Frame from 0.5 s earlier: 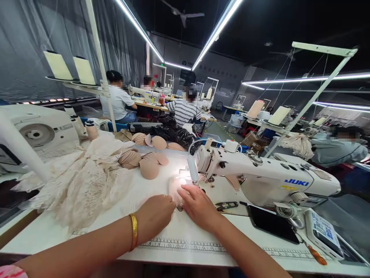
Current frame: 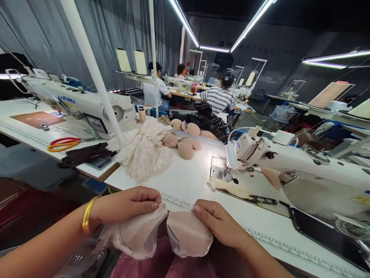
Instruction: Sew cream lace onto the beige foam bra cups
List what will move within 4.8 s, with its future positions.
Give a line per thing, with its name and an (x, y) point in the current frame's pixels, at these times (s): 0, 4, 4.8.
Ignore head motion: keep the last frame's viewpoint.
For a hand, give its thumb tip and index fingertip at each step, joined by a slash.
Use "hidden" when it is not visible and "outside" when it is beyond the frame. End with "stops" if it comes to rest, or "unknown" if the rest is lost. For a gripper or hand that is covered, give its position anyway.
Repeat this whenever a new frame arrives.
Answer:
black thread snips: (263, 201) hidden (212, 190)
cream lace piece: hidden (136, 84) (205, 189)
left hand: (163, 203)/(155, 213) (125, 42)/(120, 36) (199, 186)/(203, 172)

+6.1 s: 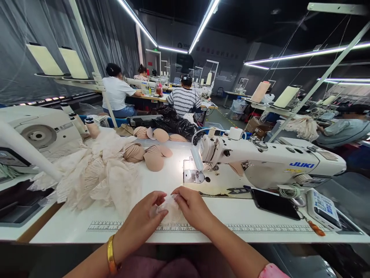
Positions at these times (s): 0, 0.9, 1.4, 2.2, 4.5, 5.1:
cream lace piece: (169, 208) (159, 205) (165, 197) (172, 195) (179, 183) hidden
left hand: (168, 207)/(165, 198) (160, 172)/(152, 180) (134, 144)/(131, 141) (167, 176)/(163, 181) (167, 180)/(171, 180) unknown
right hand: (174, 196)/(170, 199) (177, 189)/(181, 198) (178, 183)/(181, 192) (187, 176)/(183, 187) unknown

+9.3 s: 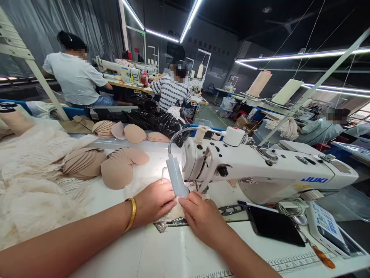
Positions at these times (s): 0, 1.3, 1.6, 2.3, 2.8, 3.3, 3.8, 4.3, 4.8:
cream lace piece: (175, 207) (174, 204) (171, 194) outside outside outside outside outside outside
beige foam bra cup: (175, 203) (174, 200) (171, 192) outside outside outside outside outside outside
left hand: (175, 198)/(172, 205) (174, 195)/(173, 199) (163, 193)/(172, 196) (121, 260)/(128, 247) (129, 268)/(136, 246) (138, 272)/(154, 252) (142, 274)/(160, 255) (143, 273)/(158, 257) (157, 272)/(172, 250)
right hand: (189, 207)/(181, 205) (188, 204)/(180, 202) (186, 204)/(182, 207) outside/(169, 241) outside/(188, 232) outside/(171, 236) outside/(178, 235) outside/(184, 232) outside/(185, 226)

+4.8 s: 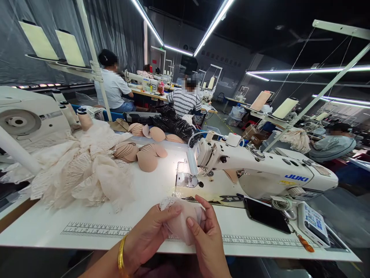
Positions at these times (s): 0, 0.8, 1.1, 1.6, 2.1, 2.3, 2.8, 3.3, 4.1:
cream lace piece: (181, 217) (184, 207) (186, 207) (187, 204) (187, 203) (186, 203) (187, 198) (189, 194) (192, 189)
beige foam bra cup: (183, 220) (187, 193) (188, 193) (189, 192) (189, 191) (189, 191) (189, 187) (188, 183) (187, 178)
left hand: (183, 203)/(190, 200) (179, 203)/(177, 205) (179, 203)/(176, 206) (182, 198)/(180, 202) (183, 198)/(180, 202) (183, 198)/(179, 202) (180, 191)/(179, 196) (179, 185)/(179, 189) (185, 180)/(183, 186)
right hand: (189, 216)/(196, 196) (198, 188)/(191, 192) (202, 189)/(193, 192) (200, 187)/(192, 187) (202, 189)/(193, 189) (202, 189)/(193, 189) (201, 189)/(193, 188) (196, 193)/(191, 195) (203, 188)/(196, 186)

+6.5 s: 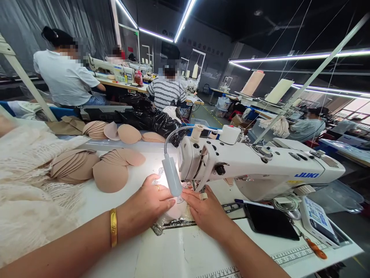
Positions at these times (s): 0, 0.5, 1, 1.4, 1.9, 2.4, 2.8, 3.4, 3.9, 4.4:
cream lace piece: (178, 207) (179, 206) (180, 206) (179, 206) (177, 206) (170, 189) (162, 182) stops
beige foam bra cup: (178, 207) (179, 206) (180, 206) (179, 206) (177, 206) (170, 189) (164, 181) stops
right hand: (194, 201)/(179, 197) (197, 198)/(187, 194) (198, 195)/(190, 193) (197, 199)/(187, 196) (194, 214)/(185, 219) (190, 206)/(179, 202) (192, 201)/(187, 199) (122, 264)/(103, 263) (112, 247)/(106, 261) (134, 233)/(135, 237)

